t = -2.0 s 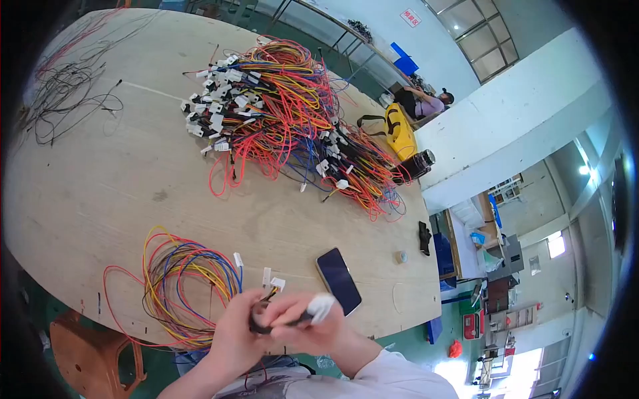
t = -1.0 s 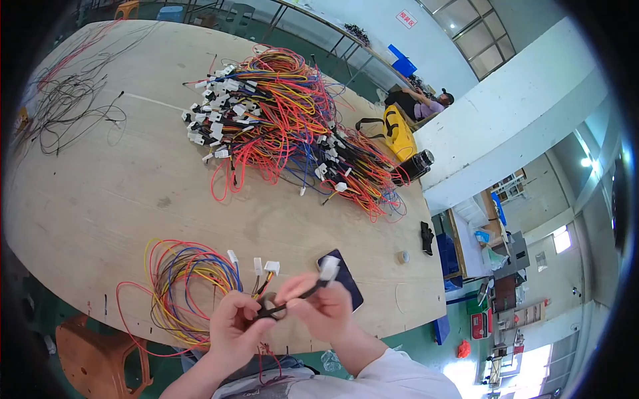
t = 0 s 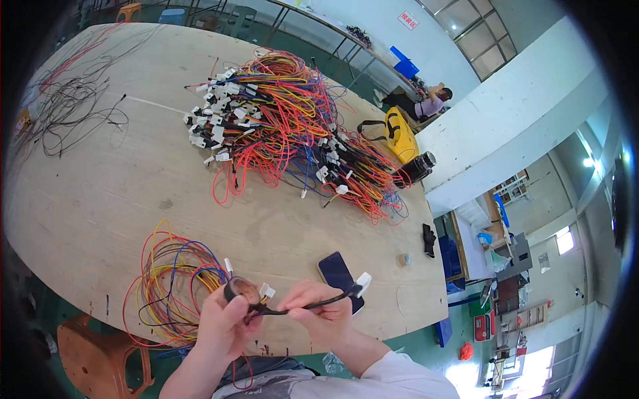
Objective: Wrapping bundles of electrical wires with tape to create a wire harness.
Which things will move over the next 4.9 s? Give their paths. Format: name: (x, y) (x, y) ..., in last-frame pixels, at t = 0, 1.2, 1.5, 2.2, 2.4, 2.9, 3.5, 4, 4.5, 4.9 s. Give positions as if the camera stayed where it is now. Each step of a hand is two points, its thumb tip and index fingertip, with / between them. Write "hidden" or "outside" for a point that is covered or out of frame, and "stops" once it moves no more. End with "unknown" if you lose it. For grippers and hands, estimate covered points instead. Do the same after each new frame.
black electrical tape roll: (242, 292) (283, 316) (270, 312) (262, 315) (255, 307) (237, 317) (279, 303) (267, 313) (252, 326) (275, 318)
coiled multicolored wire harness: (183, 287) (188, 295) (187, 297) (192, 298) (191, 300) (196, 304) (194, 306) (211, 311) (221, 325) (221, 314)
left hand: (244, 298)/(251, 289) (286, 329)/(279, 318) (281, 336)/(273, 306) (280, 330)/(257, 297) (276, 329)/(263, 293) (250, 330)/(251, 306) (290, 315)/(277, 287) (305, 335)/(294, 315) (262, 330)/(265, 315) (286, 326)/(271, 305)
right hand: (289, 312)/(290, 309) (299, 307)/(300, 301) (282, 326)/(282, 318) (283, 329)/(285, 323) (285, 331)/(285, 326) (308, 300)/(309, 298) (299, 284)/(306, 251) (347, 255)/(347, 260) (348, 283)/(347, 287) (322, 309)/(325, 305)

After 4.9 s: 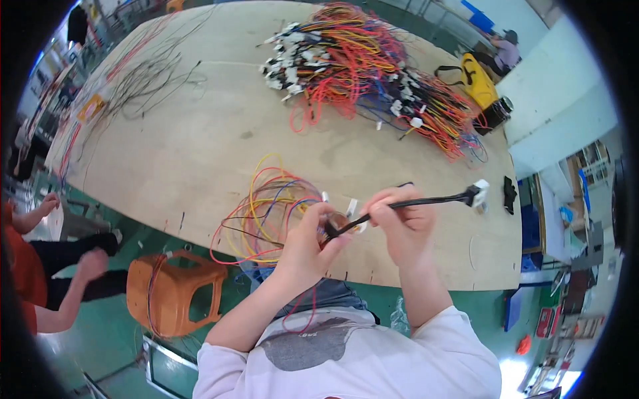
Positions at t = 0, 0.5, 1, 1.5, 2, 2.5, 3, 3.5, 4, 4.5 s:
black electrical tape roll: (334, 227) (337, 261) (322, 215) (336, 255) (355, 238) (370, 222) (383, 208) (360, 213) (356, 216) (285, 220)
coiled multicolored wire harness: (280, 211) (293, 212) (270, 208) (303, 210) (291, 221) (290, 235) (269, 199) (274, 200) (272, 200) (263, 198)
left hand: (343, 238)/(332, 214) (335, 268)/(333, 238) (341, 226)/(324, 191) (325, 231)/(327, 219) (352, 233)/(352, 226) (361, 263)/(358, 256) (322, 245)/(324, 230) (286, 249)/(284, 235) (325, 243)/(325, 227) (271, 250)/(269, 242)
right hand: (375, 211)/(378, 208) (400, 175)/(396, 180) (375, 203)/(377, 202) (377, 188)/(376, 193) (346, 245)/(341, 232) (374, 249)/(372, 251) (384, 231)/(383, 216) (360, 237)/(358, 226) (349, 234)/(351, 218) (293, 245)/(288, 233)

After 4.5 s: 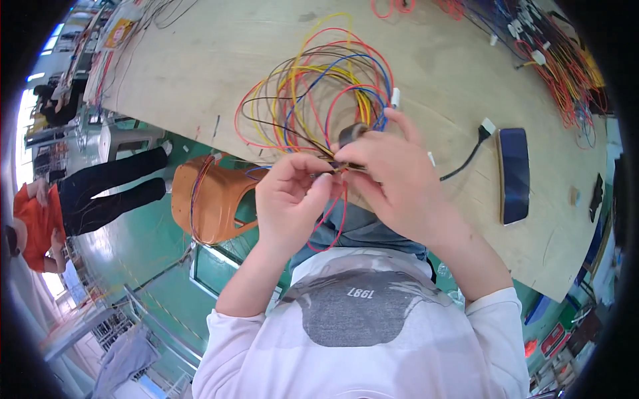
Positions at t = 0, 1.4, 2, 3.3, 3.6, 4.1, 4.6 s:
black electrical tape roll: (352, 138) (263, 192) (291, 181) (327, 231) (325, 224) (320, 212) (322, 201)
coiled multicolored wire harness: (321, 100) (295, 122) (304, 114) (316, 123) stops
left hand: (325, 178)/(324, 166) (240, 175)/(296, 166) (289, 203)/(293, 169) (325, 206)/(327, 202) (326, 204)/(328, 199) (316, 195)/(317, 202) (318, 209)/(316, 197)
right hand: (358, 177)/(353, 160) (314, 201)/(303, 191) (326, 196)/(318, 181) (342, 215)/(335, 207) (340, 202)/(333, 194) (336, 198)/(338, 174) (339, 195)/(336, 183)

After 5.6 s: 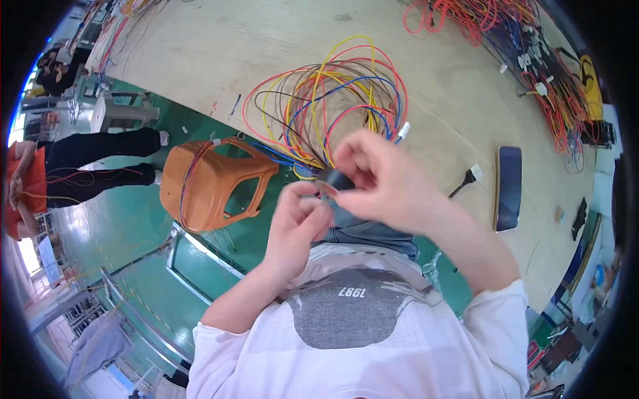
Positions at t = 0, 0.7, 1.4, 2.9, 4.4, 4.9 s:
black electrical tape roll: (334, 183) hidden hidden (530, 207) stops
coiled multicolored wire harness: (329, 110) (341, 126) (338, 96) (330, 89) hidden hidden
left hand: (326, 209)/(319, 192) (369, 206)/(368, 209) (356, 191)/(350, 188) (338, 164)/(342, 133) (211, 188)/(193, 183) (199, 178)/(201, 182)
right hand: (342, 198)/(342, 164) (373, 215)/(371, 215) (541, 209)/(542, 205) (369, 169)/(371, 165) (558, 75)/(557, 66) (546, 80)/(553, 61)

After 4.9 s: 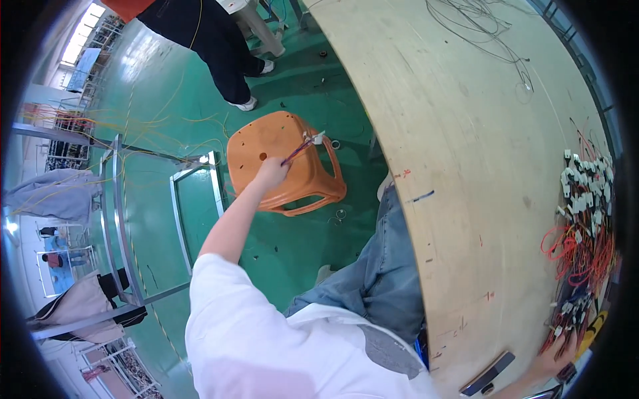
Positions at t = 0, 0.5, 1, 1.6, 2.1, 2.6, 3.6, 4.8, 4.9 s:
black electrical tape roll: (487, 389) (487, 389) (487, 389) (487, 389) (487, 389) (490, 388) (496, 386) (494, 347) (496, 344)
multicolored wire bundle with white connectors: (294, 155) (419, 361) outside (376, 390) (408, 389) (460, 358) (483, 345) (485, 340) (486, 340)
left hand: (289, 164)/(287, 168) (381, 386)/(362, 385) outside (359, 374)/(343, 373) (416, 362)/(411, 363) (422, 330)/(424, 325) (433, 374)/(462, 356) (498, 332)/(496, 332) (500, 329)/(497, 330)
right hand: (564, 338)/(578, 333) (484, 354)/(479, 323) outside outside outside outside (488, 388)/(493, 388) (497, 345)/(497, 342) (500, 342)/(498, 341)

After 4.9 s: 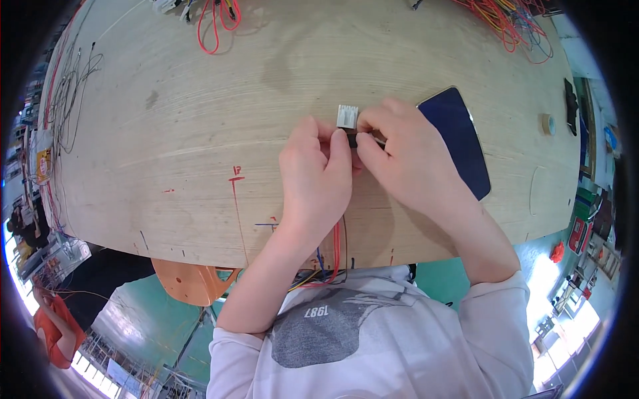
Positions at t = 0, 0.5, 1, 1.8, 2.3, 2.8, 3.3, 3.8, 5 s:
black electrical tape roll: (377, 142) (379, 133) (376, 129) hidden hidden hidden (250, 298) (223, 352) hidden
multicolored wire bundle with white connectors: (341, 175) (345, 168) (343, 169) (347, 164) (320, 256) (319, 274) (298, 329) (273, 363) (274, 354)
left hand: (344, 133)/(343, 141) (338, 135)/(332, 136) (336, 131)/(330, 134) (332, 122)/(326, 130) (293, 190)/(294, 195) (306, 199)/(317, 197) (267, 283)/(310, 269) (255, 356)/(271, 306) (301, 360)/(281, 383)
right hand: (369, 139)/(373, 135) (367, 133)/(374, 131) (365, 129)/(372, 131) (367, 125)/(371, 131) (360, 201)/(331, 152) (344, 215)/(319, 199) (328, 292)/(276, 309) (293, 358)/(264, 363) (288, 349)/(278, 335)

